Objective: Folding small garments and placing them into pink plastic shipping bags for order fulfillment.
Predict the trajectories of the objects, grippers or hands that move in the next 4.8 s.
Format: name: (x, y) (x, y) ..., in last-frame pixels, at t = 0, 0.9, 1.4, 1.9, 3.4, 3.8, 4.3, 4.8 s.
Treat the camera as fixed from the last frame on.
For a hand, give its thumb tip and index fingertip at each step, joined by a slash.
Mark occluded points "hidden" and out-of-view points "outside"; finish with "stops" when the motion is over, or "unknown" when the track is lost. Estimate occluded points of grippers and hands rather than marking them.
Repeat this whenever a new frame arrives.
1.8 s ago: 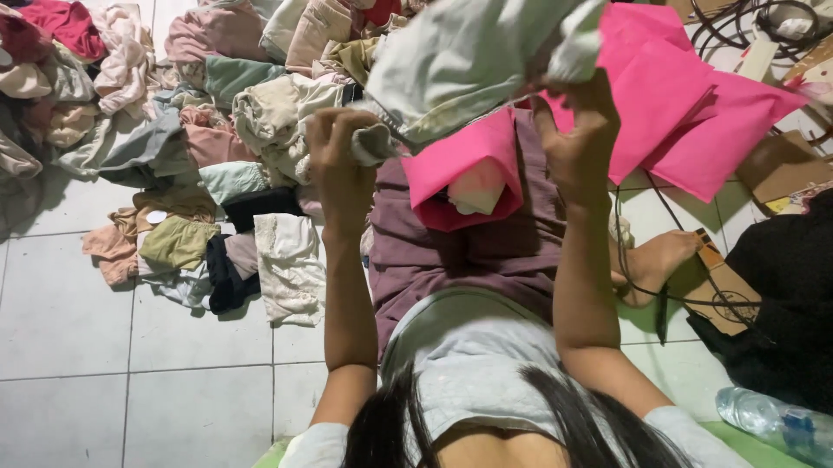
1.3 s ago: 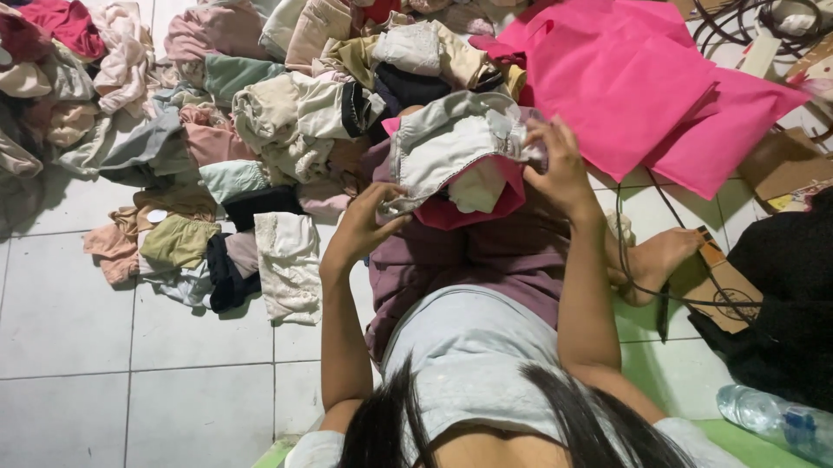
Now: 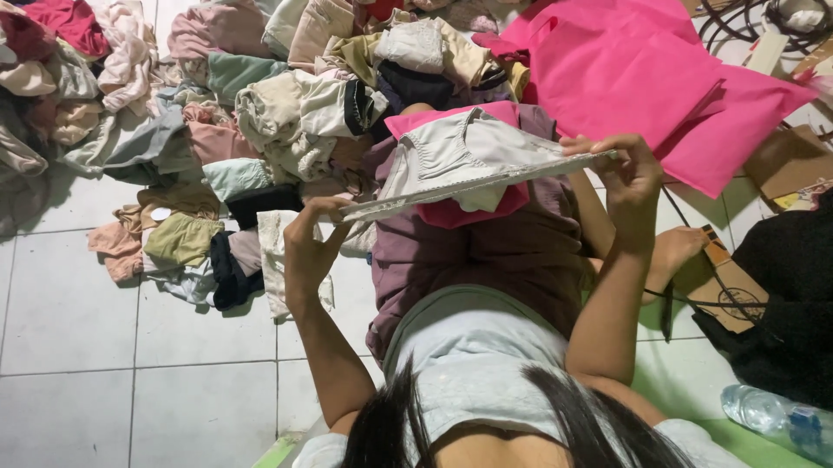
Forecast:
pale grey-green underwear: (466, 159) (450, 175) (475, 154) (472, 170) (479, 243) (468, 230) (438, 243) (388, 206)
left hand: (355, 216)/(343, 220) (334, 163)/(327, 166) (462, 197)/(453, 160) (471, 209)/(473, 157) (457, 253)/(464, 247) (445, 213)/(460, 227) (396, 207)/(433, 210) (352, 227)/(367, 187)
right hand: (592, 154)/(591, 154) (557, 101)/(554, 93) (527, 78)/(528, 63) (526, 130)/(531, 104) (511, 185)/(500, 167) (485, 183)/(492, 166) (418, 246)/(410, 215) (422, 256)/(413, 149)

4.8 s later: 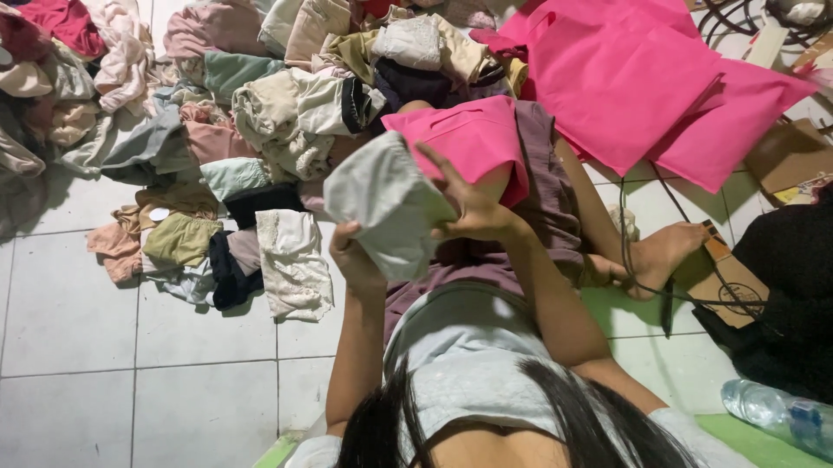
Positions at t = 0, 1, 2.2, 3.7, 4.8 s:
pale grey-green underwear: (387, 205) (363, 190) (427, 218) (533, 218) hidden
left hand: (351, 226)/(366, 186) (393, 207)/(378, 191) (429, 229)/(434, 218) (438, 215)/(448, 208) (423, 194)/(441, 171)
right hand: (421, 255)/(411, 148) (413, 217)/(412, 175) (452, 234)/(437, 228) (549, 223)/(543, 193) (450, 181)/(461, 175)

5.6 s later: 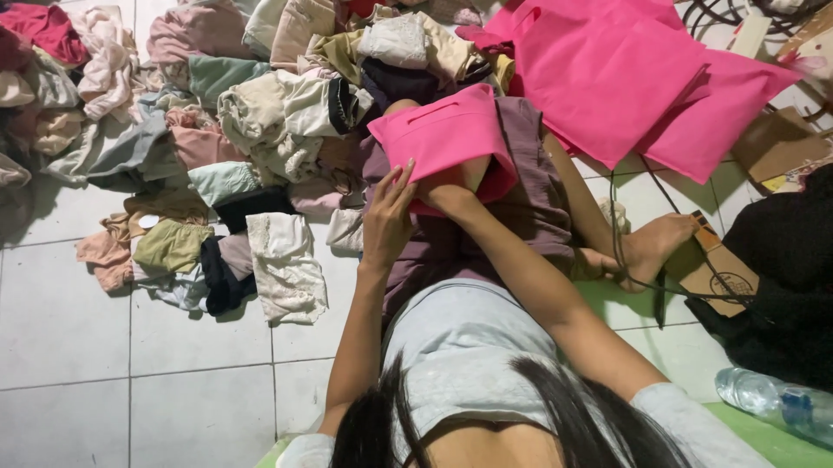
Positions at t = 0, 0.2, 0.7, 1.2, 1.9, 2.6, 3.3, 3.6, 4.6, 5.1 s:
pink bag with cut-out handle: (442, 140) (442, 146) (440, 147) (443, 151) (445, 174) (442, 186) (443, 190) (445, 189) (462, 233) (453, 255)
left hand: (402, 200)/(419, 181) (408, 214)/(422, 197) (414, 206)/(384, 176) (395, 204)/(400, 181) (394, 221)/(396, 204) (396, 251)/(397, 232) (394, 240)/(395, 218) (396, 243)/(396, 214) (361, 304)/(363, 306) (365, 315)/(366, 307)
right hand: (421, 191)/(412, 183) (439, 199)/(433, 194) (517, 185)/(531, 154) (507, 162)/(511, 160) (514, 190)/(501, 170) (498, 218)/(509, 187) (521, 217)/(508, 213) (502, 230)/(510, 193) (597, 262)/(583, 249) (569, 291)/(545, 258)

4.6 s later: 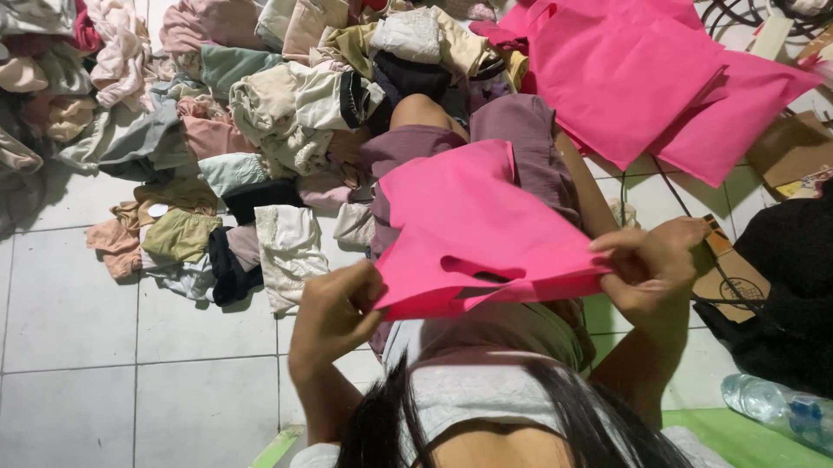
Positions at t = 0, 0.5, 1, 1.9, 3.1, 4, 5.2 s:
pink bag with cut-out handle: (475, 234) (464, 255) (463, 251) (423, 184) (424, 179) (425, 247) (455, 218)
left hand: (371, 302)/(374, 304) (375, 313)/(376, 305) (413, 308)/(405, 266) (338, 189)/(339, 207) (339, 195)/(371, 186) (354, 237)/(356, 261) (437, 229)/(434, 189)
right hand: (610, 267)/(597, 253) (579, 294)/(556, 261) (517, 270)/(515, 248) (524, 183)/(517, 175) (515, 167)/(515, 159) (463, 255)/(432, 211) (479, 213)/(485, 219)

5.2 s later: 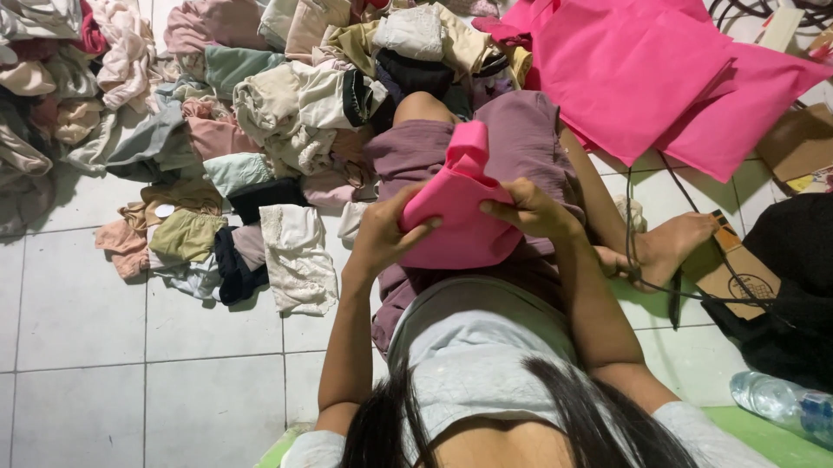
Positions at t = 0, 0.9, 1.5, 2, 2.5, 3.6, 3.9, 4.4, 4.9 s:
pink bag with cut-out handle: (458, 214) (440, 223) (445, 241) (449, 228) (461, 237) (449, 228) (450, 231) (448, 242) (448, 245)
left hand: (439, 225)/(437, 185) (415, 222)/(415, 222) (427, 242)/(422, 251) (419, 203)/(417, 230) (426, 236)/(414, 257) (420, 203)/(412, 215) (423, 202)/(417, 212) (417, 202)/(413, 211) (413, 211)/(415, 209)
right hand: (482, 209)/(488, 215) (477, 211)/(472, 200) (478, 221)/(473, 211) (492, 193)/(504, 212) (537, 160)/(502, 199) (472, 197)/(479, 205) (475, 194)/(483, 206) (412, 217)/(411, 192) (416, 203)/(420, 213)

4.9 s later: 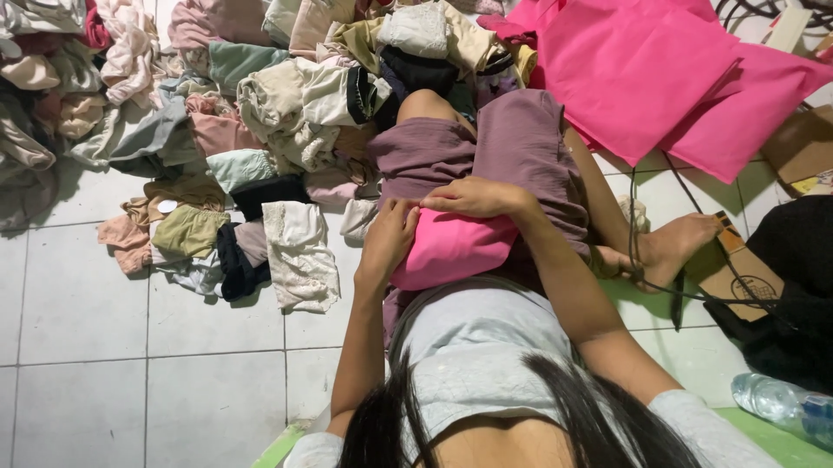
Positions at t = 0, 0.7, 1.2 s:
pink bag with cut-out handle: (450, 246) (447, 230) (447, 223)
left hand: (416, 210)/(418, 209) (422, 281)/(378, 197) (428, 220)/(412, 196)
right hand: (420, 203)/(423, 212) (465, 159)/(440, 177) (466, 163)/(447, 172)

